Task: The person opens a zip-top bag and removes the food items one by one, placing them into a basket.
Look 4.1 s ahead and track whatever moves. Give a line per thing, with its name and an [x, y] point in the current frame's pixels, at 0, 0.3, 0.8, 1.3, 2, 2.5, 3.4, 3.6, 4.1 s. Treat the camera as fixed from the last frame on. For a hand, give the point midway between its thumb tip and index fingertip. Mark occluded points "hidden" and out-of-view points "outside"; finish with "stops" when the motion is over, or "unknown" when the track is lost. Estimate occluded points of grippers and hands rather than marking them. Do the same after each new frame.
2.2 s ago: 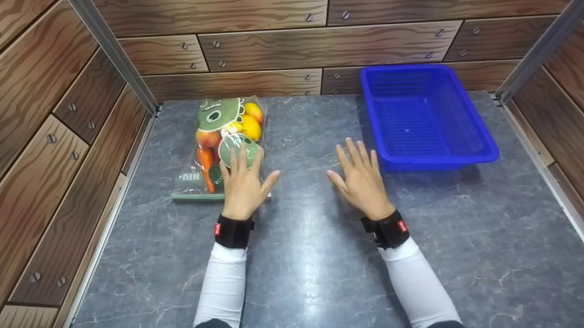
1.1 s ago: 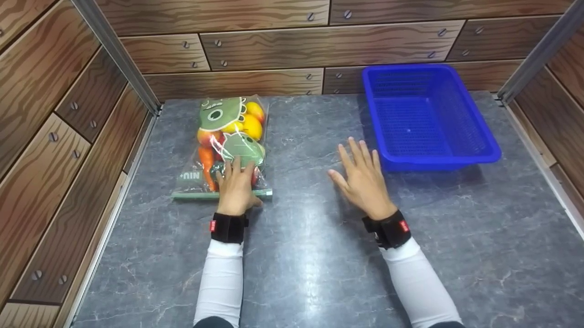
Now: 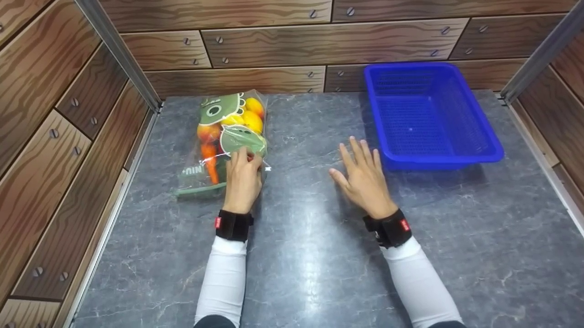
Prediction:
clear zip-top bag with green dinosaur print: [228, 142] [230, 141] [249, 148] [268, 156] [278, 154] [303, 147] [310, 148] [314, 146] [319, 144]
dark green avocado: [223, 165] [228, 165] [248, 170] [269, 177] hidden hidden hidden hidden [305, 164]
left hand: [270, 171] [274, 167] [293, 172] [318, 185] [311, 192] [310, 175] [314, 170] [315, 167] [306, 173]
right hand: [344, 162] [343, 163] [337, 165] [324, 180] [332, 174] [343, 172] [355, 164] [359, 162] [370, 155]

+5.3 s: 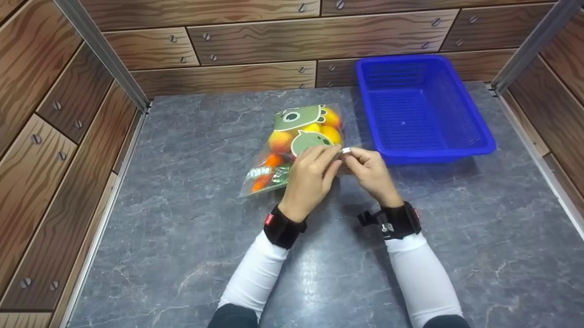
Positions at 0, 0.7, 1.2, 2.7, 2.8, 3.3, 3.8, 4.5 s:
clear zip-top bag with green dinosaur print: [301, 146] [300, 146] [300, 146] [304, 145] [304, 144] [307, 142] [310, 141] [315, 139]
red peach: hidden hidden hidden [317, 170] [317, 170] [318, 166] [317, 164] [322, 158]
dark green avocado: [281, 175] [280, 176] [279, 178] hidden hidden hidden hidden [304, 165]
left hand: [347, 158] [347, 160] [343, 160] [325, 166] [324, 166] [321, 165] [317, 163] [309, 160]
right hand: [346, 161] [341, 166] [342, 165] [349, 160] [350, 160] [354, 156] [359, 154] [368, 149]

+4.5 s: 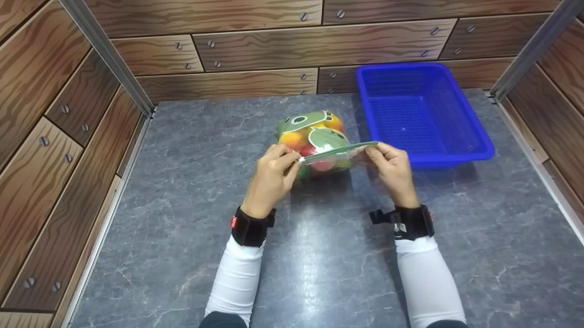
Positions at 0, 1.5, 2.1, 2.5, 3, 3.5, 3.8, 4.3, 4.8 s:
left hand: [310, 164] [299, 160] [291, 157] [287, 157] [281, 156] [277, 156] [276, 161] [298, 173] [300, 184]
right hand: [368, 154] [377, 150] stops

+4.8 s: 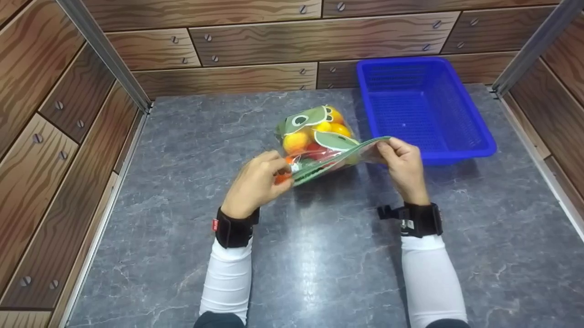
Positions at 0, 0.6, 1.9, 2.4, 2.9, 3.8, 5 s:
red peach: [333, 162] [331, 169] [326, 176] [328, 163] [334, 164] [334, 167] [332, 169]
left hand: [299, 181] [291, 176] [306, 176] [296, 160] [307, 167] [308, 172] [308, 173]
right hand: [379, 149] [377, 161] [356, 159] [365, 153] [374, 154] [375, 156] [343, 171]

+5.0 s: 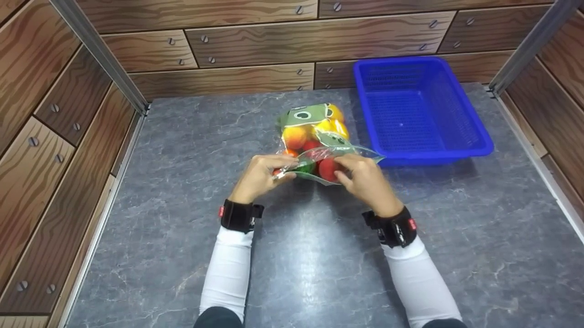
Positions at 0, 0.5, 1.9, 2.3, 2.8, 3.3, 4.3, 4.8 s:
red peach: [330, 169] [329, 172] [330, 171] [338, 164] [346, 161] [351, 159] [376, 143] [398, 134]
right hand: [341, 171] [336, 172] [337, 174] [345, 167] [354, 164] [358, 162] [386, 147] [407, 138]

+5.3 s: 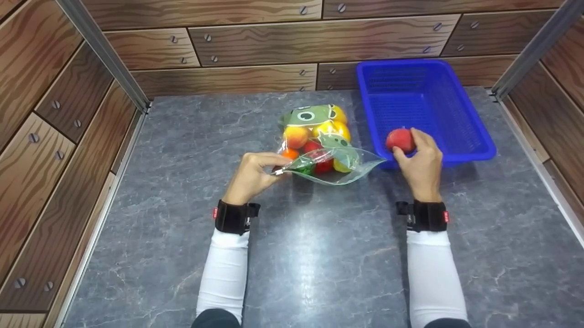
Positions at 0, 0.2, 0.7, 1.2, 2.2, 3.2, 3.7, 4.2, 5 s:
red peach: [401, 141] [393, 142] [392, 133] [392, 133] [392, 133] [392, 133] [392, 133] [392, 133] hidden
dark green avocado: [304, 166] [304, 166] [304, 166] [304, 166] hidden [312, 175] [315, 174] [326, 170] [386, 133]
right hand: [409, 144] [410, 143] [373, 150] [333, 175] [317, 176] [320, 180] [323, 176] [339, 174] [399, 142]

